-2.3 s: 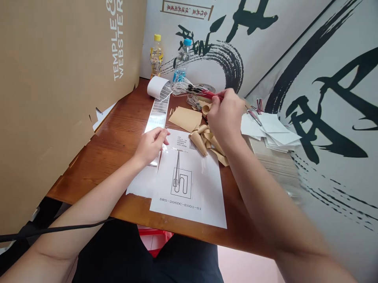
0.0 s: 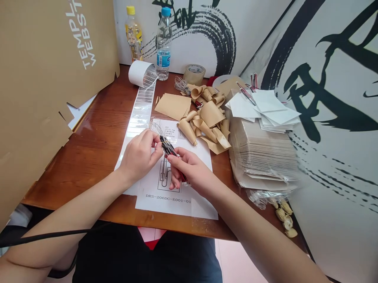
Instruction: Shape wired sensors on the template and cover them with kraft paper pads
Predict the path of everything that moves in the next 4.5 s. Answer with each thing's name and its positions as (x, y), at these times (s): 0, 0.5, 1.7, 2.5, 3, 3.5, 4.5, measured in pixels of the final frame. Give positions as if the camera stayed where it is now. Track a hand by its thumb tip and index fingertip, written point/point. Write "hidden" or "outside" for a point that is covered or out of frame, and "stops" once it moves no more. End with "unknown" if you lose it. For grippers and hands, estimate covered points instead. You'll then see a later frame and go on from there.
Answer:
bundle of red and black wired sensors: (169, 151) (169, 146) (168, 148) (169, 147) (164, 147) (168, 142) (169, 152)
small rubber band: hidden hidden (151, 134) (154, 136) (142, 127) (134, 117) hidden
left hand: (158, 144)/(157, 147) (155, 140)/(153, 144) (146, 135)/(146, 132) (153, 135)/(153, 138) (138, 126)/(138, 131) (137, 117)/(131, 117) (168, 150)/(172, 148)
right hand: (163, 156)/(169, 159) (164, 152)/(171, 158) (171, 156)/(178, 164) (173, 157)/(176, 160) (172, 156)/(174, 161) (173, 152)/(176, 157) (172, 149)/(166, 151)

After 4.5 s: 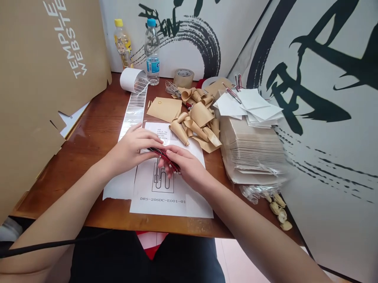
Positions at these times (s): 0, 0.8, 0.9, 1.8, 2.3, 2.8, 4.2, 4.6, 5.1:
bundle of red and black wired sensors: (161, 154) (173, 138) (172, 139) (179, 134) (180, 139) (186, 137) (186, 136) (176, 138) (174, 138)
left hand: (159, 152)/(164, 150) (164, 153)/(163, 158) (163, 154)/(162, 159) (162, 152)/(162, 152) (166, 162)/(167, 166) (161, 161)/(164, 173) (171, 163)/(160, 164) (163, 145)/(155, 137) (170, 87)/(170, 89)
right hand: (163, 151)/(158, 153) (167, 148)/(166, 146) (167, 149)/(165, 146) (172, 141)/(173, 141) (167, 146)/(171, 151) (175, 138)/(178, 140) (189, 136)/(187, 134) (179, 146)/(174, 145) (170, 145)/(170, 145)

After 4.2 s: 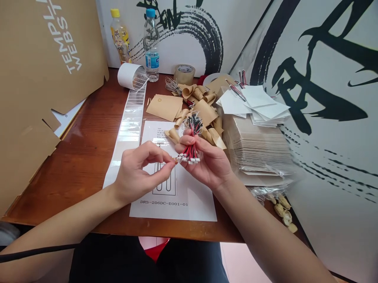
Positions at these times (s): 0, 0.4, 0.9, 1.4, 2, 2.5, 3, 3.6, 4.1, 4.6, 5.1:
bundle of red and black wired sensors: (191, 138) (181, 140) (176, 140) (180, 132) (99, 122) (97, 126) (96, 131) (95, 136) stops
kraft paper pad: hidden hidden hidden hidden hidden hidden hidden hidden (148, 107) (155, 133) (147, 130)
kraft paper pad: hidden hidden hidden hidden hidden hidden hidden hidden (170, 109) (191, 126) (185, 98)
left hand: (174, 165)/(162, 167) (164, 145)/(155, 137) (171, 83)/(171, 85) (182, 121)/(172, 138) (111, 122)/(96, 138) (130, 120)/(123, 113) (166, 116)/(168, 100) (161, 107)/(165, 111) (162, 109)/(160, 107) (160, 125)/(158, 131) (143, 123)/(144, 126)
right hand: (193, 137)/(190, 134) (182, 148)/(176, 146) (172, 145)/(171, 146) (170, 143)/(170, 143) (169, 146)/(166, 148) (181, 134)/(179, 146) (183, 131)/(182, 147) (185, 131)/(184, 146) (183, 133)/(182, 132) (187, 131)/(194, 138) (182, 102)/(187, 96)

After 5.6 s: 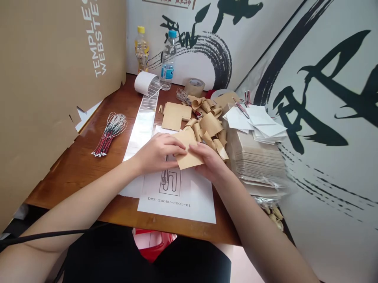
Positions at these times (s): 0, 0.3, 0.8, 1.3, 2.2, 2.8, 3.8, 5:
kraft paper pad: (187, 149) (184, 166) (190, 180) (185, 185) stops
left hand: (182, 159)/(185, 156) (179, 146)/(179, 138) (177, 163)/(174, 163) (170, 169)/(166, 170) (166, 176)/(167, 162) (167, 177)/(167, 163) (168, 177)/(166, 165) (179, 183)/(173, 184)
right hand: (191, 139)/(180, 144) (181, 163)/(179, 159) (181, 173)/(193, 174) (176, 179)/(191, 178) (175, 179)/(189, 179) (175, 178)/(189, 179) (175, 177)/(189, 179) (183, 184)/(198, 177)

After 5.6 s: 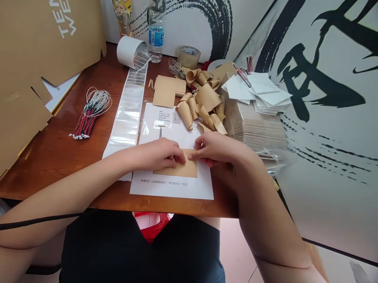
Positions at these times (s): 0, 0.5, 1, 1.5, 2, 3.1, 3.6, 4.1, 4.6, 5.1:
left hand: (174, 164)/(182, 166) (188, 162)/(195, 161) (186, 156)/(197, 154) (157, 143)/(157, 145) (157, 135)/(157, 135) (160, 134)/(159, 133) (160, 134)/(159, 133) (161, 134)/(159, 126) stops
right hand: (188, 161)/(200, 157) (190, 125)/(194, 135) (198, 114)/(194, 118) (164, 165)/(163, 167) (161, 172)/(161, 176) stops

